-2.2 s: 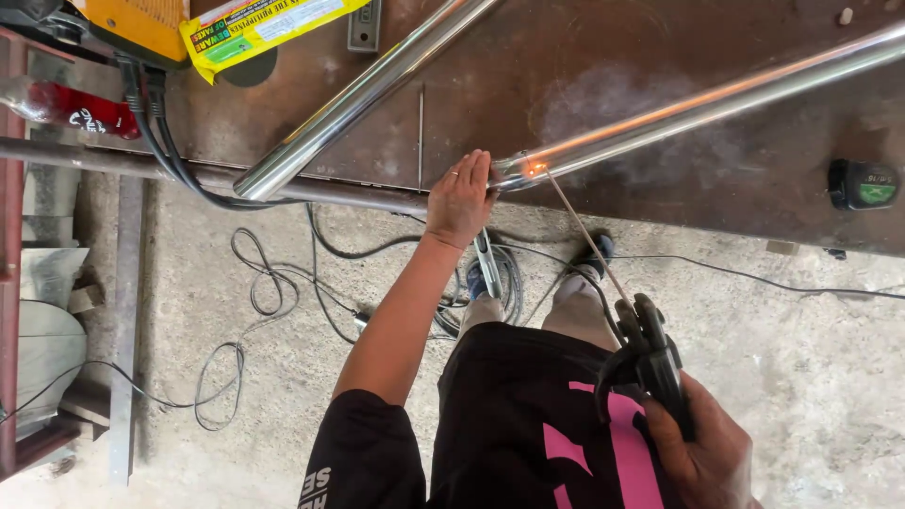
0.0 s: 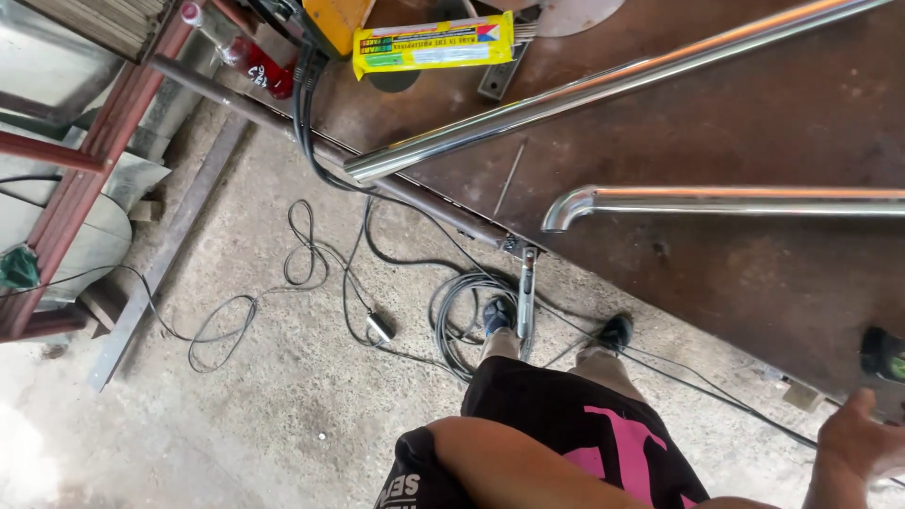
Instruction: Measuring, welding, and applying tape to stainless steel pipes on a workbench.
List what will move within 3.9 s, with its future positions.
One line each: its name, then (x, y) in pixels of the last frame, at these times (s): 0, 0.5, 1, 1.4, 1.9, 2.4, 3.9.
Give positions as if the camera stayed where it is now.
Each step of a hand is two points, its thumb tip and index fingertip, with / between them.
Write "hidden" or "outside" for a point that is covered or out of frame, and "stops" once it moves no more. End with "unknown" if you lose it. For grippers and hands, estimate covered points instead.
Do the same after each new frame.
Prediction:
black welding electrode holder: hidden outside outside (898, 377) (539, 313) (308, 382) (504, 133)
straight steel pipe: (608, 88) (608, 88) (608, 88) (608, 88) (608, 88) (608, 88) outside
right hand: (875, 394)/(892, 401) (862, 347)/(894, 346) outside (859, 416)/(881, 425) (535, 357)/(553, 342) (559, 182)/(563, 150) outside

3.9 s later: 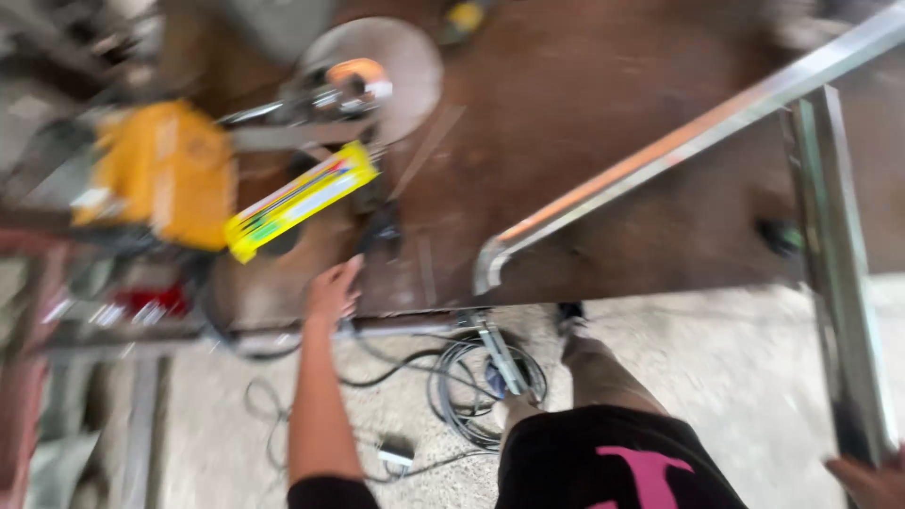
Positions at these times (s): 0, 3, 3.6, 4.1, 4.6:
black welding electrode holder: (375, 238) (356, 284) stops
steel pipe with elbow: (693, 137) (693, 137) (693, 137) (693, 137) (700, 179)
straight steel pipe: (840, 283) hidden (875, 372) (880, 321) (839, 347)
teal angle grinder: hidden (304, 319) (274, 307) (335, 340) (335, 340)
left hand: (355, 260)/(358, 269) (335, 350)/(297, 330) (291, 348)/(237, 328) (583, 311)/(575, 299) (613, 253)/(597, 215)

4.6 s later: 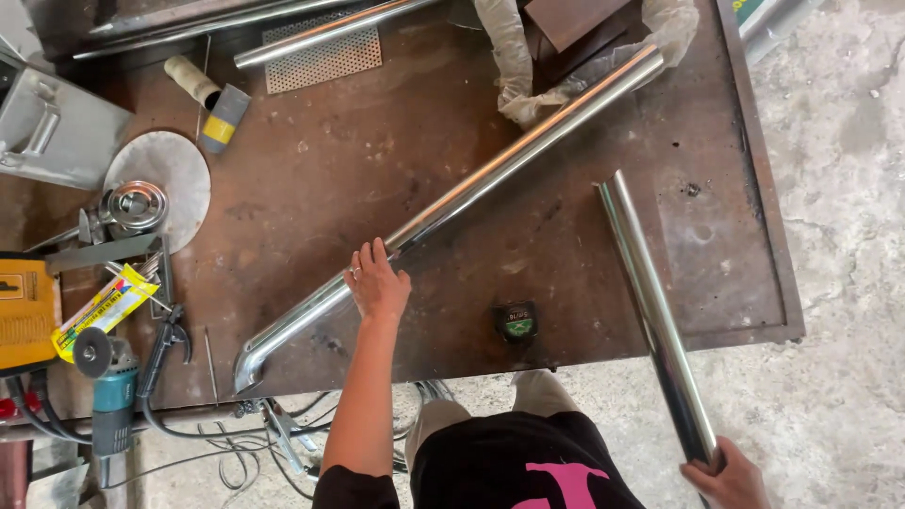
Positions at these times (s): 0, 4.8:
steel pipe with elbow: (452, 202) (285, 215)
left hand: (399, 275)/(376, 242) (326, 298)/(292, 318)

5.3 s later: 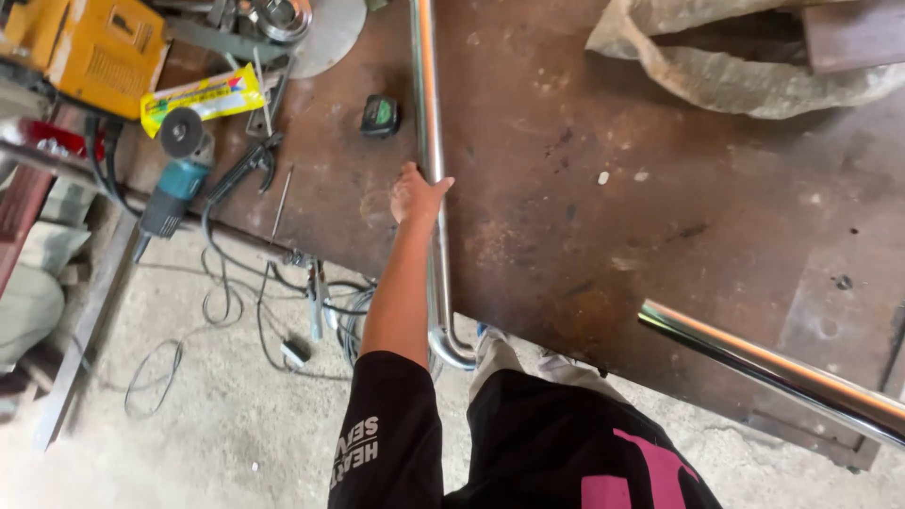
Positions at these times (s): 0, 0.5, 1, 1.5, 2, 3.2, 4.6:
steel pipe with elbow: (430, 127) (416, 163) (417, 168) (420, 183) (423, 190) (422, 145) (434, 128)
straight steel pipe: hidden (715, 336) (696, 342) (684, 347) (676, 357) (684, 363) (735, 295)
left hand: (448, 183)/(408, 168) (440, 267)/(414, 248) (440, 270)/(411, 254) (441, 262)/(420, 248) (449, 256)/(408, 231) (443, 240)/(414, 235) (473, 217)/(446, 216)

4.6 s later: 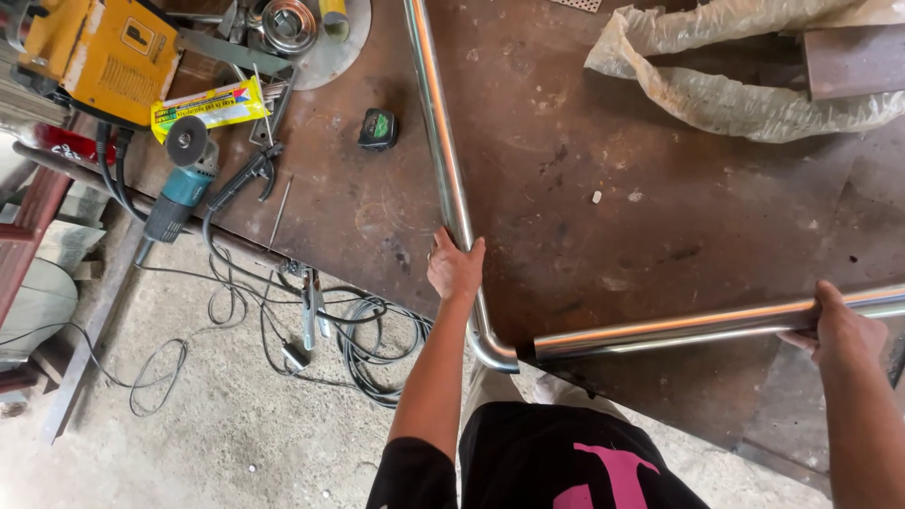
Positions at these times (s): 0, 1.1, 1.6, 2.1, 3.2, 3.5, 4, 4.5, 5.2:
steel pipe with elbow: (441, 148) (433, 152) (441, 178) (441, 179) (436, 165) (435, 163) (439, 162) (441, 160) (452, 119)
straight steel pipe: (742, 321) (728, 314) (722, 303) (712, 294) (713, 297) (718, 300) (712, 317) (685, 293) (741, 305)
left hand: (478, 237)/(451, 235) (475, 214)/(440, 216) (477, 228)/(449, 229) (474, 234)/(446, 231) (475, 211)/(451, 216) (476, 205)/(448, 207) (481, 210)/(451, 207) (482, 201)/(453, 208) (407, 150)/(370, 119)
right hand: (827, 282)/(829, 302) (815, 279)/(811, 299) (804, 268)/(807, 284) (785, 260)/(790, 277) (797, 267)/(801, 279) (807, 270)/(805, 284) (795, 288)/(802, 302) (744, 263)/(744, 276) (725, 292)/(717, 317)

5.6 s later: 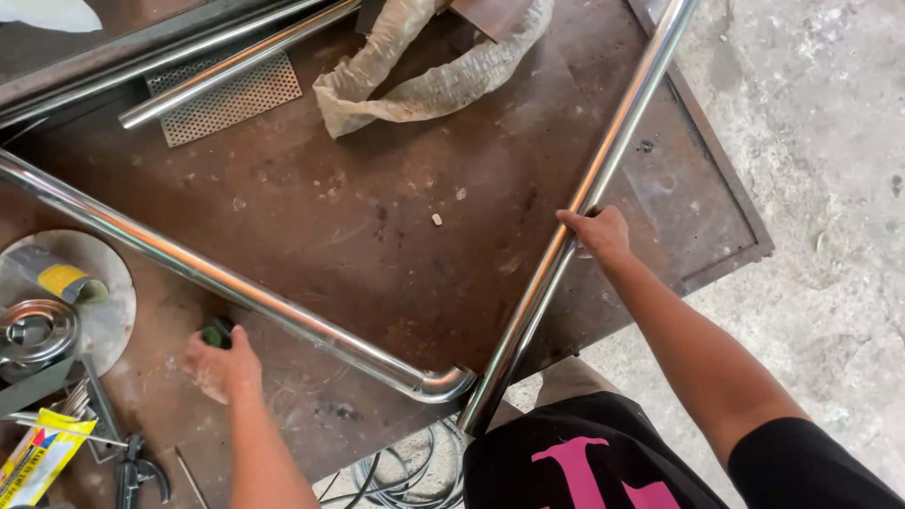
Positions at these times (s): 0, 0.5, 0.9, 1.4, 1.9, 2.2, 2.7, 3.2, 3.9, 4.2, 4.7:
straight steel pipe: (583, 205) (596, 205) (616, 203) (625, 188) stops
black and green tape measure: (216, 335) (305, 481) (445, 448) (582, 381) (601, 373) (543, 365) (606, 415) (528, 446) (471, 467) stops
left hand: (237, 332)/(197, 338) (294, 478)/(270, 483) (401, 473)/(392, 422) (514, 394)/(510, 351) (510, 368)/(518, 339) (457, 366)/(464, 329) (592, 419)/(561, 360) (513, 439)/(499, 412) (473, 455)/(461, 438) (471, 456)/(460, 440) (466, 452)/(457, 436)
right hand: (558, 218)/(582, 233) (557, 228)/(568, 247) (558, 226)/(571, 253) (554, 287)/(563, 281) (547, 347)/(533, 346) (547, 350)/(522, 325) (588, 331)/(589, 315) (533, 321)/(534, 331) (600, 131)/(600, 145) (597, 134)/(595, 148) (594, 136)/(593, 150)

